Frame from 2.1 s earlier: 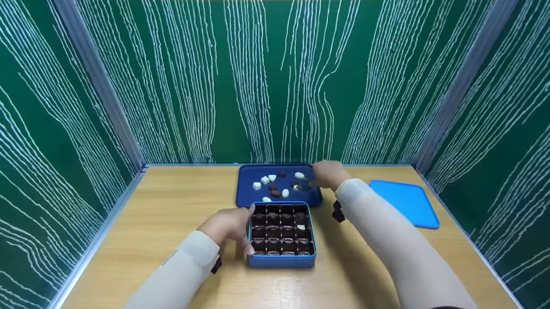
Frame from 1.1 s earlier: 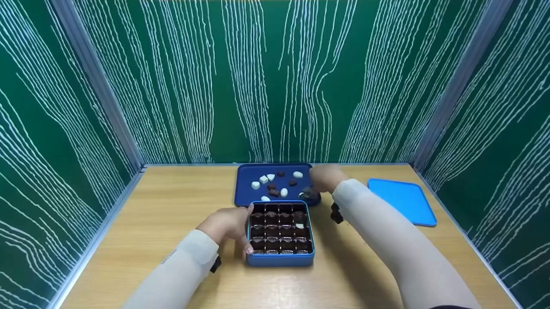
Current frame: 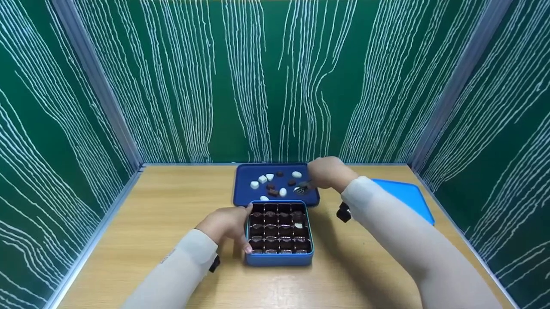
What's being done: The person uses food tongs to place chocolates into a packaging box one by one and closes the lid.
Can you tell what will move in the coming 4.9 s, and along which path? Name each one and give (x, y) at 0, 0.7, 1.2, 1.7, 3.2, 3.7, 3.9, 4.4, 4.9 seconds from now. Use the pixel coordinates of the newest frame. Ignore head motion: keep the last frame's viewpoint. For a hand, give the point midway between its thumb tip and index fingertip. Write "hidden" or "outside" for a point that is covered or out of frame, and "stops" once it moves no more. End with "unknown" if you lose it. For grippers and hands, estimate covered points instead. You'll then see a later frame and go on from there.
food tongs: (304, 186) (287, 212) (285, 220) (288, 204) (297, 190) (295, 190) (296, 191) (300, 192) (298, 188)
white oval chocolate: (297, 189) (281, 218) (283, 222) stops
white oval chocolate: (283, 192) (283, 192) (283, 192) (283, 192) (293, 194) (292, 193) (292, 193) (295, 194) (292, 188)
right hand: (322, 185) (306, 207) (300, 211) (303, 202) (317, 184) (314, 185) (314, 187) (319, 186) (316, 183)

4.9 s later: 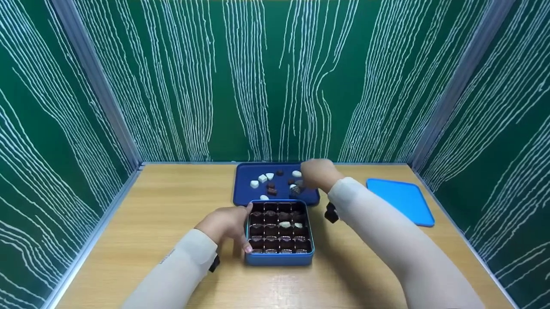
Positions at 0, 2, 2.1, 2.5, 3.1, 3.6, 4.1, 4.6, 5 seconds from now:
food tongs: (298, 187) (268, 222) (270, 219) (281, 203) (273, 217) (275, 218) (291, 181) (306, 175) (304, 179)
white oval chocolate: (293, 187) hidden hidden (271, 224) stops
right hand: (317, 182) (279, 208) (283, 207) (292, 201) (288, 204) (290, 209) (308, 181) (326, 177) (322, 179)

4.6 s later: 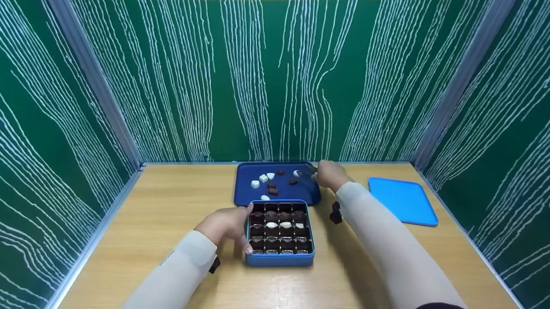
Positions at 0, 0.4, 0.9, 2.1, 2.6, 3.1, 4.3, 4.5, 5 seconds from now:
food tongs: (307, 175) (305, 178) (310, 183) (315, 190) (309, 184) (277, 200) (257, 218) stops
white oval chocolate: (297, 173) (298, 172) (305, 184) (310, 193) (306, 187) (272, 204) hidden hidden hidden
right hand: (326, 177) (323, 179) (328, 181) (331, 187) (326, 182) (294, 194) (274, 206) stops

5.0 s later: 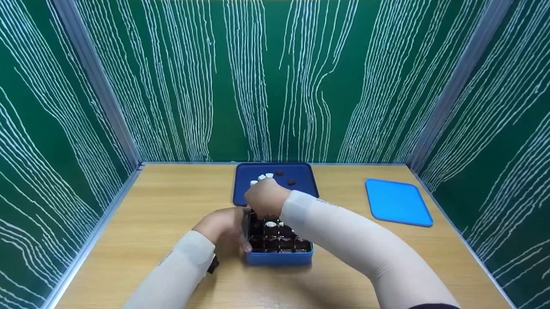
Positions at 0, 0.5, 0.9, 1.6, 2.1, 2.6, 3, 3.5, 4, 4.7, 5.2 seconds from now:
food tongs: (257, 218) (258, 216) (260, 210) (263, 207) (281, 187) (277, 186) (286, 188) (306, 202) (307, 225) (302, 228) (302, 227)
brown chocolate: (273, 191) (273, 191) (273, 191) (273, 191) (273, 191) (273, 190) (283, 193) (301, 206) (302, 230) (301, 234) (300, 236)
right hand: (274, 208) (274, 205) (275, 203) (282, 196) (302, 181) (295, 183) (305, 183) (324, 198) (327, 218) (318, 217) (317, 220)

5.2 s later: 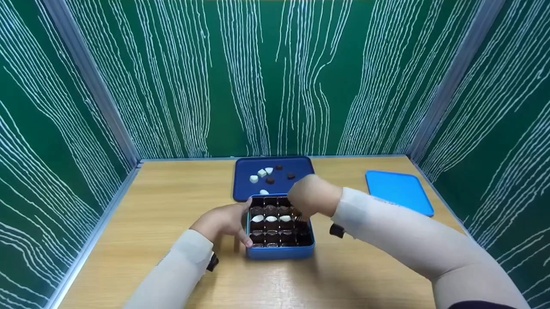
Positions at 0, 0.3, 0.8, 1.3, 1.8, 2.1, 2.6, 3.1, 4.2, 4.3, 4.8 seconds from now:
food tongs: (302, 221) (300, 187) (299, 173) (300, 176) (311, 183) (311, 184) (308, 180) (296, 208) (286, 224) (287, 224) (288, 218)
brown chocolate: (290, 176) (290, 176) (290, 176) (292, 177) (306, 187) (307, 187) (304, 183) (289, 213) hidden hidden hidden
right hand: (317, 213) (318, 187) (318, 172) (317, 176) (326, 182) (327, 183) (327, 179) (317, 202) (300, 220) (300, 220) (305, 215)

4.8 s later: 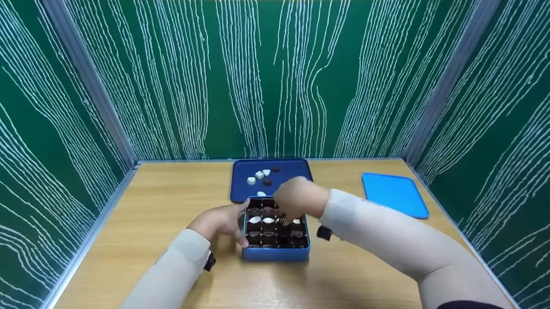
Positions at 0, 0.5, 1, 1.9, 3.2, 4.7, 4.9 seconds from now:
food tongs: (284, 219) (285, 183) (276, 180) (296, 188) (288, 185) (269, 226) (269, 227)
brown chocolate: (267, 182) (267, 182) (268, 182) (291, 191) (283, 190) hidden hidden
right hand: (302, 216) (305, 183) (293, 183) (314, 183) (311, 182) (283, 218) (284, 217)

